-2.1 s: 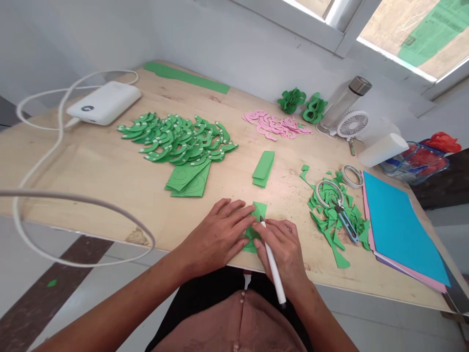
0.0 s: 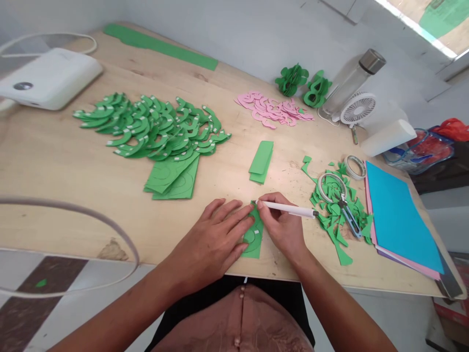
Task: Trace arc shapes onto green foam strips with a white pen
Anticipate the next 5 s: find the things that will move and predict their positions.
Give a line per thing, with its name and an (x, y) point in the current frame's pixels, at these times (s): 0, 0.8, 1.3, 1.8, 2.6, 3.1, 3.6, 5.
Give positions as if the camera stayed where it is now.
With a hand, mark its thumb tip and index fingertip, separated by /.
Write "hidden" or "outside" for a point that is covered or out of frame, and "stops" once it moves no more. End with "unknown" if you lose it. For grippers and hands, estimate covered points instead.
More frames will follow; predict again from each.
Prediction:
white pen: (287, 208) (290, 217) (292, 225) (294, 229) (295, 239) (294, 241) (295, 244) (296, 274)
right hand: (260, 204)/(258, 208) (264, 210)/(261, 212) (266, 216)/(263, 218) (267, 220)/(264, 222) (269, 226)/(265, 228) (269, 228)/(265, 228) (269, 229)/(265, 231) (269, 249)/(259, 238)

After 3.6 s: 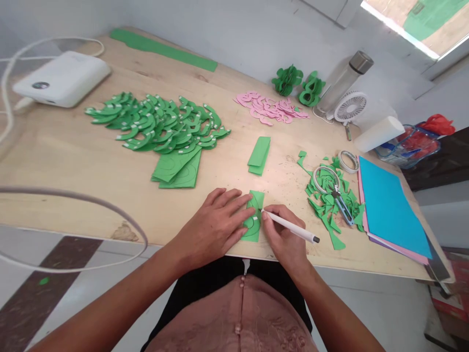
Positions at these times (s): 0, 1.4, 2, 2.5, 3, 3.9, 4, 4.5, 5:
white pen: (290, 226) (290, 250) (277, 270) (295, 226) (291, 225) (293, 230) (293, 232) (295, 237) (295, 241)
right hand: (266, 213)/(262, 215) (266, 229)/(256, 220) (260, 235)/(249, 227) (268, 219)/(266, 217) (265, 217)/(262, 220) (267, 221)/(264, 225) (267, 222)/(265, 226) (269, 227)/(266, 230) (270, 229)/(266, 232)

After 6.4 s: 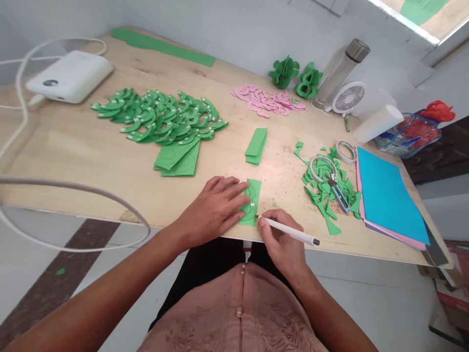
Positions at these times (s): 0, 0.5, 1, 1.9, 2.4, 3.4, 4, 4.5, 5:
white pen: (288, 230) (296, 231) (277, 235) (275, 237) (283, 236) (294, 230) (290, 231) (290, 232) (288, 234)
right hand: (264, 220)/(261, 223) (268, 220)/(265, 222) (251, 225)/(247, 228) (251, 225)/(247, 229) (258, 223)/(255, 228) (269, 217)/(265, 219) (265, 218)/(262, 222) (265, 219)/(261, 224) (262, 222)/(260, 226)

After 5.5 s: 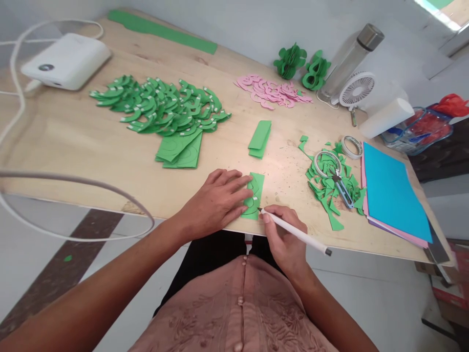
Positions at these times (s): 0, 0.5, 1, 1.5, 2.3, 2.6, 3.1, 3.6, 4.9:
white pen: (295, 232) (276, 247) (285, 238) (282, 216) (278, 214) (277, 214) (278, 217) (281, 220) (281, 230)
right hand: (266, 216)/(262, 215) (260, 218)/(255, 208) (263, 215)/(255, 206) (257, 201)/(254, 200) (253, 198)/(250, 200) (253, 198)/(250, 200) (255, 200)/(253, 201) (258, 203)/(255, 205) (261, 210)/(256, 207)

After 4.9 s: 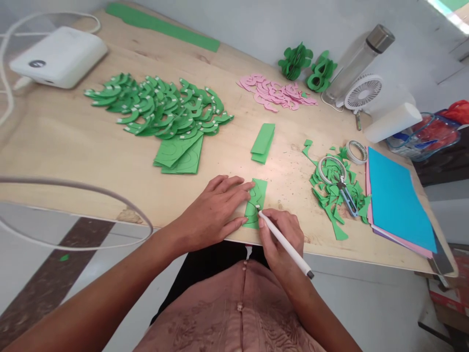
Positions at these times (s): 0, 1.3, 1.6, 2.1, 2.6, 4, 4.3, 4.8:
white pen: (285, 243) (285, 232) (285, 231) (285, 232) (289, 232) (293, 230) (293, 227) (298, 235)
right hand: (264, 220)/(259, 217) (256, 217)/(253, 221) (255, 218)/(252, 222) (256, 218)/(254, 222) (260, 218)/(257, 223) (266, 215)/(263, 219) (265, 212)/(263, 217) (273, 215)/(267, 205)

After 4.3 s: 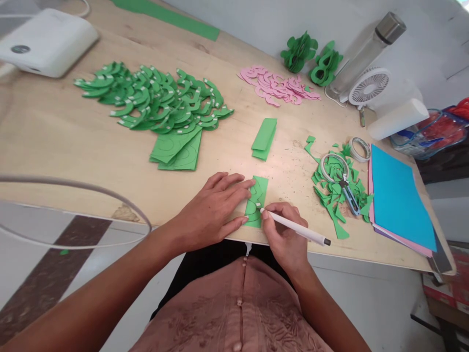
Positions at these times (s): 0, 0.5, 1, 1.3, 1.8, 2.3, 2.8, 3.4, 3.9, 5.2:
white pen: (295, 227) (300, 235) (277, 247) (274, 246) (274, 244) (273, 245) (273, 244) (273, 244) (273, 245) (270, 236)
green arc-shaped template: (254, 200) (254, 200) (247, 204) (245, 205) (245, 206) (247, 204) (248, 205) (252, 201) (254, 201) (258, 188)
green foam strip with traced arcs: (256, 201) (256, 201) (256, 201) (256, 201) (256, 201) (256, 201) (256, 201) (256, 201) (256, 201) (259, 192)
left hand: (246, 216)/(250, 202) (245, 216)/(251, 202) (240, 203)/(244, 198) (238, 200)/(238, 199) (235, 203)/(238, 204) (240, 198)/(244, 201) (237, 208)/(240, 204) (242, 218)/(243, 219) (242, 211)/(248, 206) (248, 170)/(260, 158)
right hand: (266, 211)/(264, 216) (275, 214)/(268, 204) (269, 220)/(266, 202) (270, 219)/(266, 202) (270, 220)/(266, 204) (269, 218)/(265, 202) (268, 218)/(265, 203) (268, 218)/(264, 203) (267, 218)/(263, 202) (260, 218)/(259, 195)

